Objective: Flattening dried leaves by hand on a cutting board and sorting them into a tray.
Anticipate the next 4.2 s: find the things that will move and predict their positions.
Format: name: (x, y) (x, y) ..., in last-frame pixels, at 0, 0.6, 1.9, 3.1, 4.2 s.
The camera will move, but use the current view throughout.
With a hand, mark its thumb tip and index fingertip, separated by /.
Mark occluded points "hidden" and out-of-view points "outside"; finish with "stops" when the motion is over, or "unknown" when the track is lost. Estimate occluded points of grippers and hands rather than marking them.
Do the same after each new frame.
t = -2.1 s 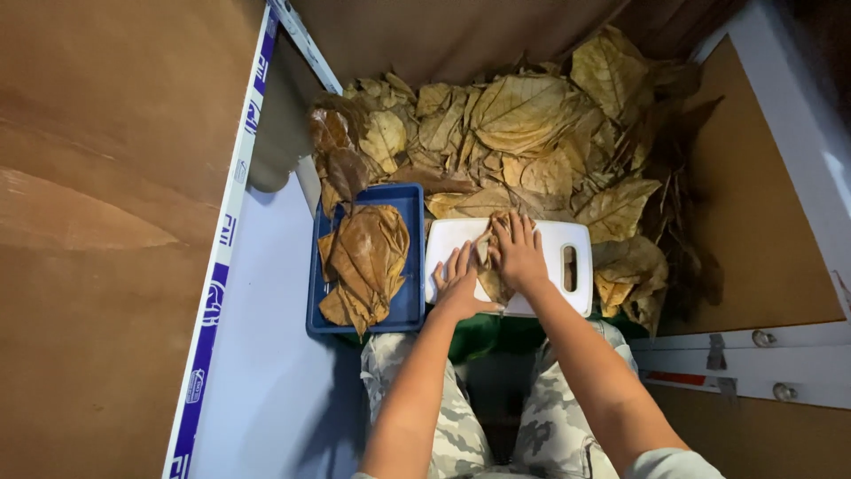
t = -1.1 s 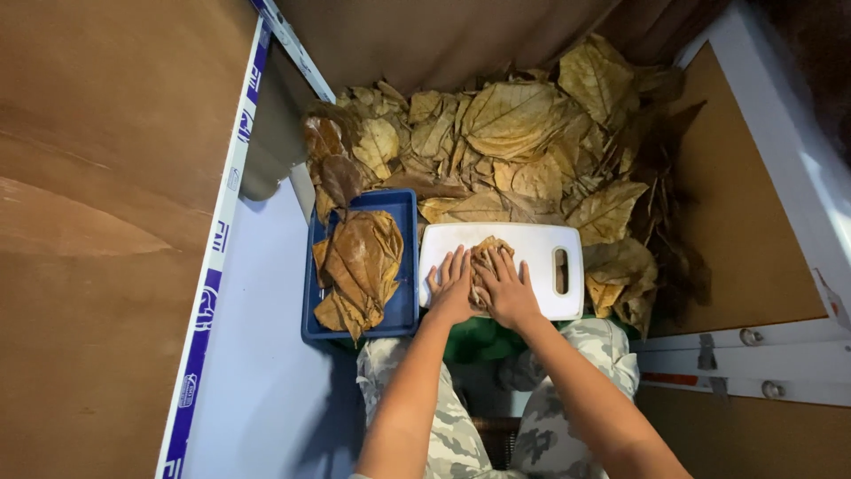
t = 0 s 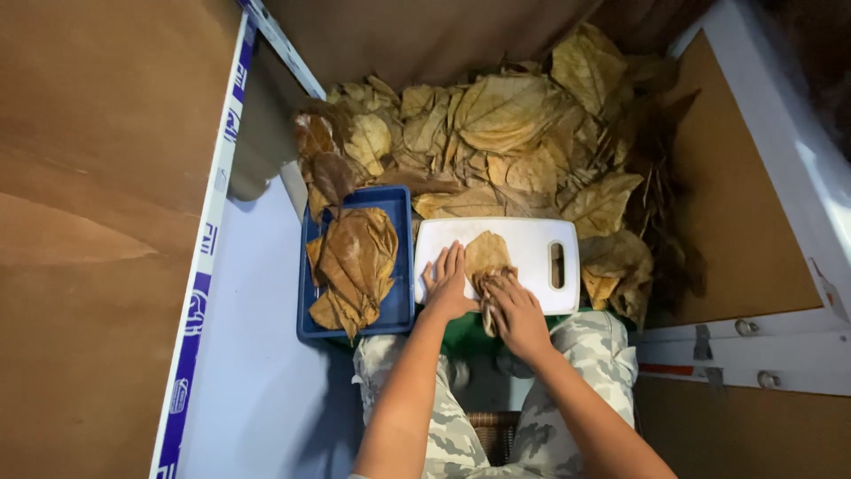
crumpled brown leaf wad: (496, 295) (486, 272) (495, 301) (523, 252) (480, 239)
left hand: (475, 303)/(461, 246) (457, 301)/(461, 246) (476, 301)/(471, 250) (496, 312)/(467, 247) (485, 309)/(461, 244)
right hand: (491, 306)/(486, 287) (477, 292)/(472, 267) (489, 312)/(493, 293) (529, 259)/(527, 232) (468, 246)/(472, 227)

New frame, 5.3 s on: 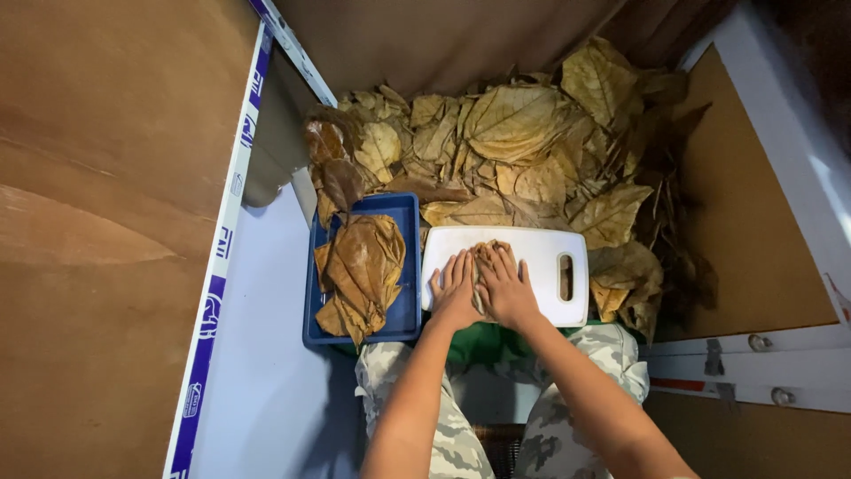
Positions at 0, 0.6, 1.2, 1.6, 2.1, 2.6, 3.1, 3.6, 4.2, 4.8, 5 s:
crumpled brown leaf wad: (491, 269) (512, 251) (494, 298) (499, 258) (511, 270) (494, 284) (496, 247) (486, 296) (479, 254) (501, 297) (501, 292)
left hand: (486, 311)/(470, 253) (503, 321)/(481, 259) (466, 306)/(478, 257) (503, 318)/(477, 257) (502, 319)/(475, 258) (480, 312)/(472, 256) (504, 315)/(472, 256) (464, 302)/(464, 252) (497, 313)/(464, 256) stops
right hand: (475, 287)/(479, 266) (508, 247)/(511, 222) (484, 309)/(491, 292) (486, 269)/(494, 248) (521, 278)/(519, 244) (486, 298)/(491, 276) (494, 249)/(494, 227) (482, 315)/(481, 299) (469, 269)/(469, 248) (495, 309)/(489, 290) (493, 310)/(494, 291)

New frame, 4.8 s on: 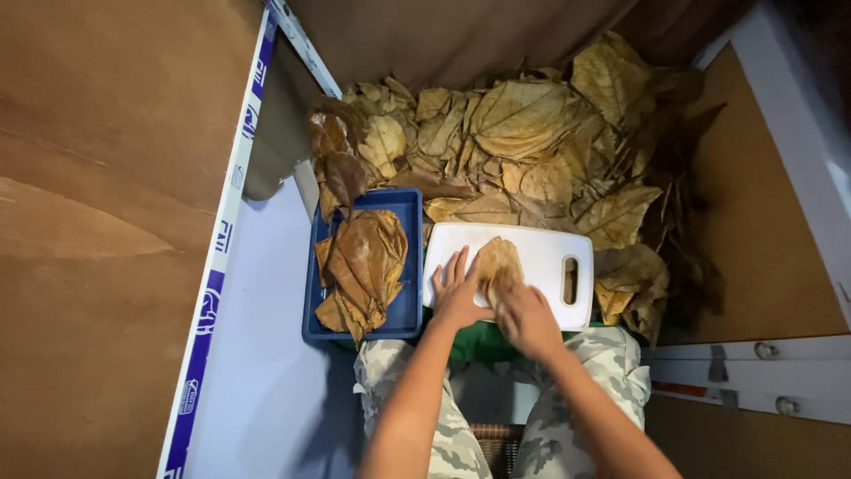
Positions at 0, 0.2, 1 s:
crumpled brown leaf wad: (505, 297) (506, 291) (525, 232)
right hand: (499, 309)/(493, 289) (497, 309)/(498, 291) (493, 281)/(471, 262)

